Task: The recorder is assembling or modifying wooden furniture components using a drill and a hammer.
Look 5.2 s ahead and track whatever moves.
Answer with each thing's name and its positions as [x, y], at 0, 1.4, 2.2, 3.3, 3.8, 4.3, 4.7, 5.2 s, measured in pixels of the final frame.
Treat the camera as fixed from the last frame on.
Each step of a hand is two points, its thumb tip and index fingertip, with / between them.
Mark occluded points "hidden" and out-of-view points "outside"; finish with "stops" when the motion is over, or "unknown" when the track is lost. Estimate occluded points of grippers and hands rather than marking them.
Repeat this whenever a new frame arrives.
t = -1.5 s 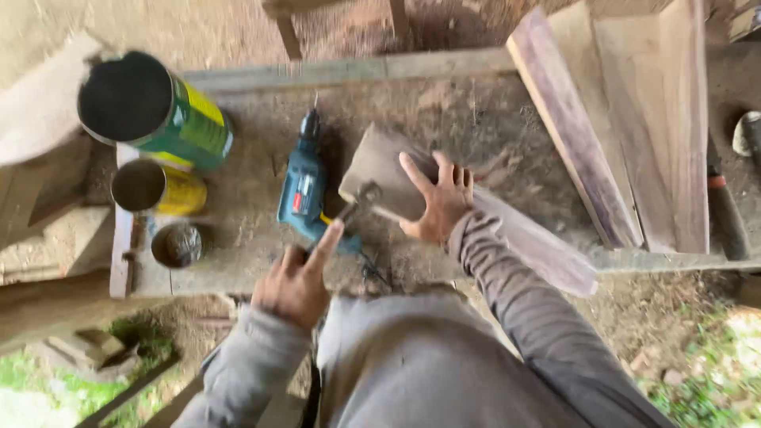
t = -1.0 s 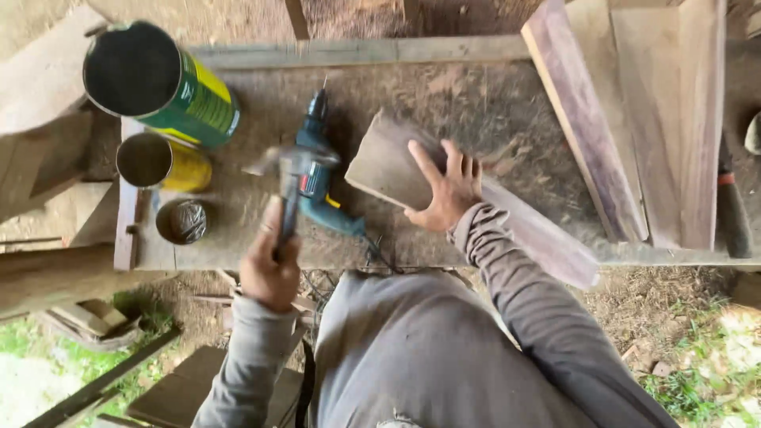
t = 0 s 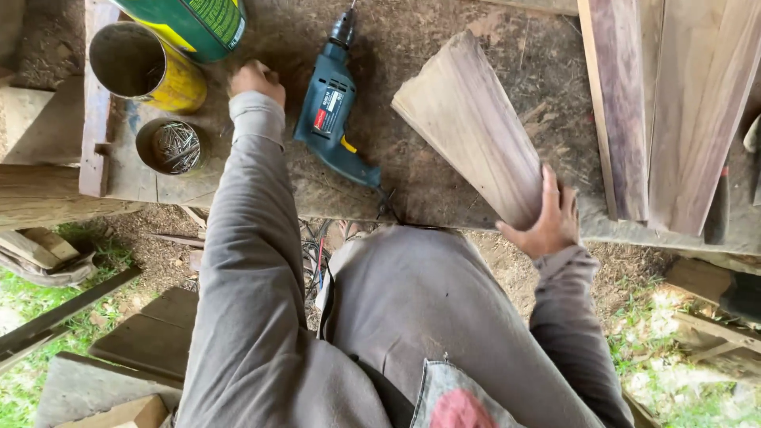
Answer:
claw hammer: hidden [268, 196] [268, 196] [268, 196] [256, 173] [239, 216] [357, 223] [384, 240]
tapered wooden leg assembly: [476, 133] [470, 147] [482, 152] [496, 165] stops
right hand: [503, 228]/[551, 168] [515, 246]/[558, 193] [526, 236]/[560, 191] [430, 226]/[432, 221] [412, 199]/[413, 192] [441, 209]/[442, 207] [453, 225]/[460, 216] [450, 218]/[458, 223]

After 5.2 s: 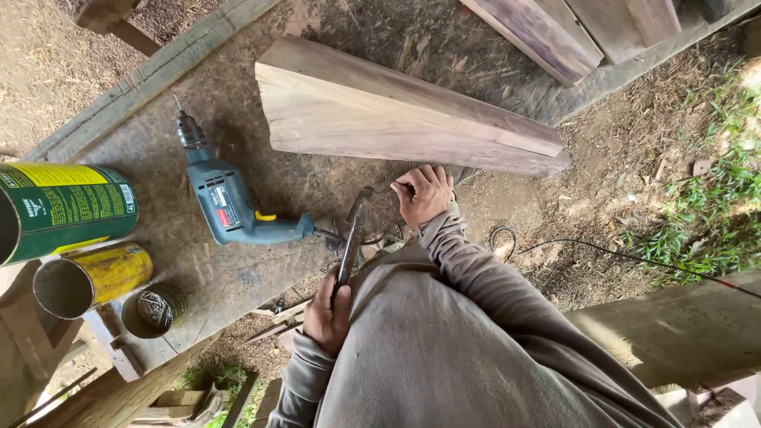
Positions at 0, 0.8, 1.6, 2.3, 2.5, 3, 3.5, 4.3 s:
claw hammer: [350, 250] [359, 245] [367, 243] [370, 241] [367, 237] [277, 282] [188, 345] [195, 350]
left hand: [343, 288]/[339, 267] [348, 282]/[340, 258] [349, 281]/[340, 255] [351, 278]/[346, 255] [349, 278]/[344, 254] [301, 305]/[315, 299] [260, 305]/[280, 296] [188, 184]/[187, 179]
right hand: [394, 186]/[403, 185] [393, 186]/[402, 186] [395, 186]/[403, 188] [396, 186]/[405, 188] [395, 184]/[404, 187] [381, 189]/[384, 187] [381, 172]/[371, 168] [429, 190]/[428, 199]

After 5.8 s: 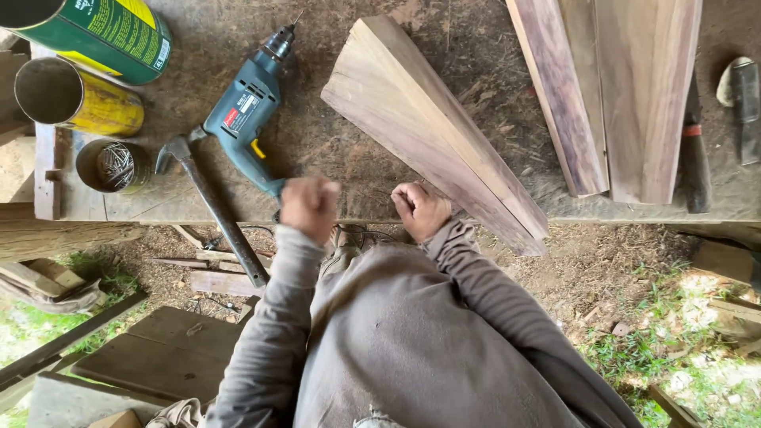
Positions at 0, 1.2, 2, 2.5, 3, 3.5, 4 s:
claw hammer: [210, 200] [355, 215] [372, 212] [347, 217] [364, 218] [359, 209] [362, 220]
left hand: [333, 188]/[324, 190] [327, 280]/[321, 259] [335, 272]/[332, 248] [325, 277]/[319, 258] [334, 271]/[329, 250] [327, 268]/[321, 246] [333, 268]/[328, 247]

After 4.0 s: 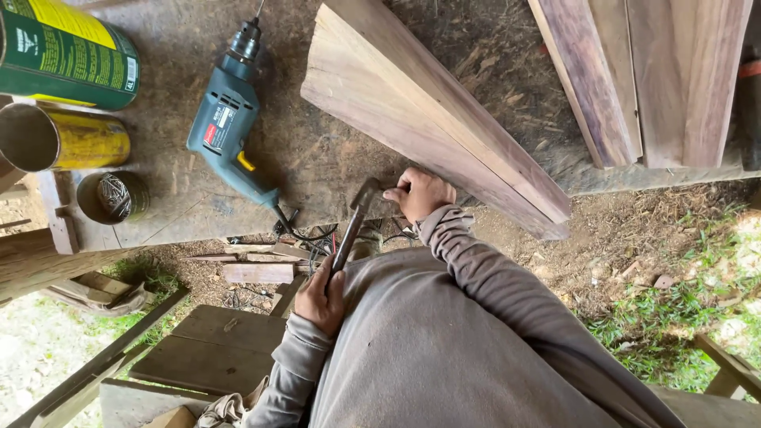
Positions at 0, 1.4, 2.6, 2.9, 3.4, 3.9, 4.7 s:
claw hammer: [350, 238] [323, 224] [389, 201] [403, 202] [512, 171] [576, 149] [398, 228]
thin metal nail: [382, 191] [407, 193] stops
left hand: [338, 276]/[330, 254] [327, 268]/[334, 273] [382, 253]/[385, 247] [392, 252]/[391, 240] [456, 195]/[462, 170] [514, 152]/[538, 124] [373, 281]/[369, 241]
right hand: [383, 194]/[402, 191] [423, 190]/[419, 186] [539, 176]/[540, 172] [531, 180]/[533, 172] [527, 184]/[554, 156] [521, 187]/[553, 158] [503, 232]/[538, 177]

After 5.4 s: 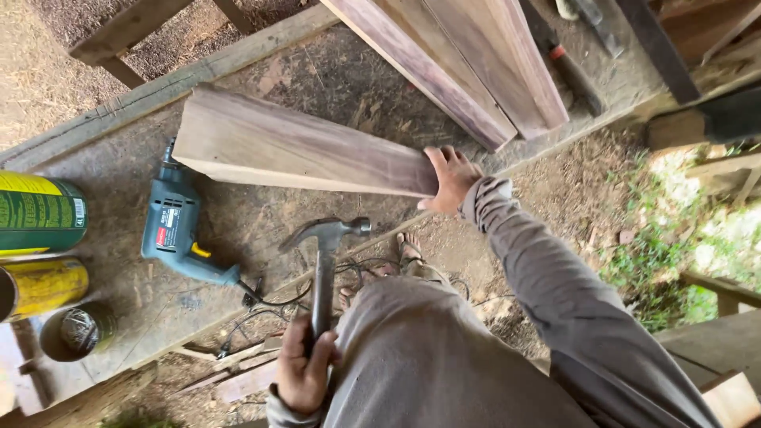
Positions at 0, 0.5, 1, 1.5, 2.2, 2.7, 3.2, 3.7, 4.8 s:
claw hammer: [323, 285] [348, 280] [354, 275] [399, 224] [418, 227] [421, 243] [390, 213] [402, 212] [274, 269]
tapered wooden leg assembly: [307, 149] [306, 151] [303, 150] [302, 152] [294, 153] [289, 155] [293, 154] [294, 150] [305, 148]
left hand: [328, 333]/[326, 321] [346, 328]/[340, 320] [346, 322]/[338, 308] [352, 279]/[359, 236] [353, 288]/[367, 250] [351, 280]/[365, 252] [338, 271]/[356, 233] [348, 277]/[363, 234] [294, 285]/[292, 293]

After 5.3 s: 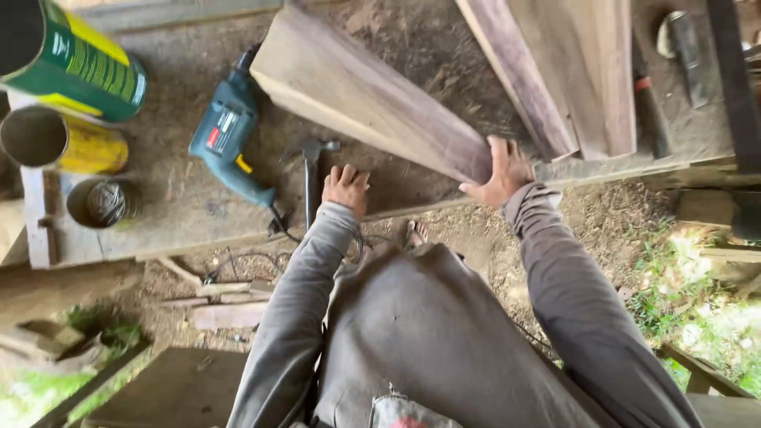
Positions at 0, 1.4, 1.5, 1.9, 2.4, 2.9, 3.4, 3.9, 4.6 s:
claw hammer: [312, 190] [312, 190] [312, 190] [312, 190] [318, 211] [345, 192] [359, 187] [345, 182] [348, 182]
tapered wooden leg assembly: [369, 101] [379, 113] [379, 113] [380, 112] [381, 112] [383, 115] [381, 116] [378, 119] [379, 110]
left hand: [362, 189]/[367, 177] [361, 134]/[363, 132] [362, 133]/[362, 130] [362, 141]/[366, 137] [328, 244]/[318, 240] [332, 253]/[326, 217] [337, 245]/[332, 214] [331, 237]/[329, 202] [330, 236]/[329, 204]

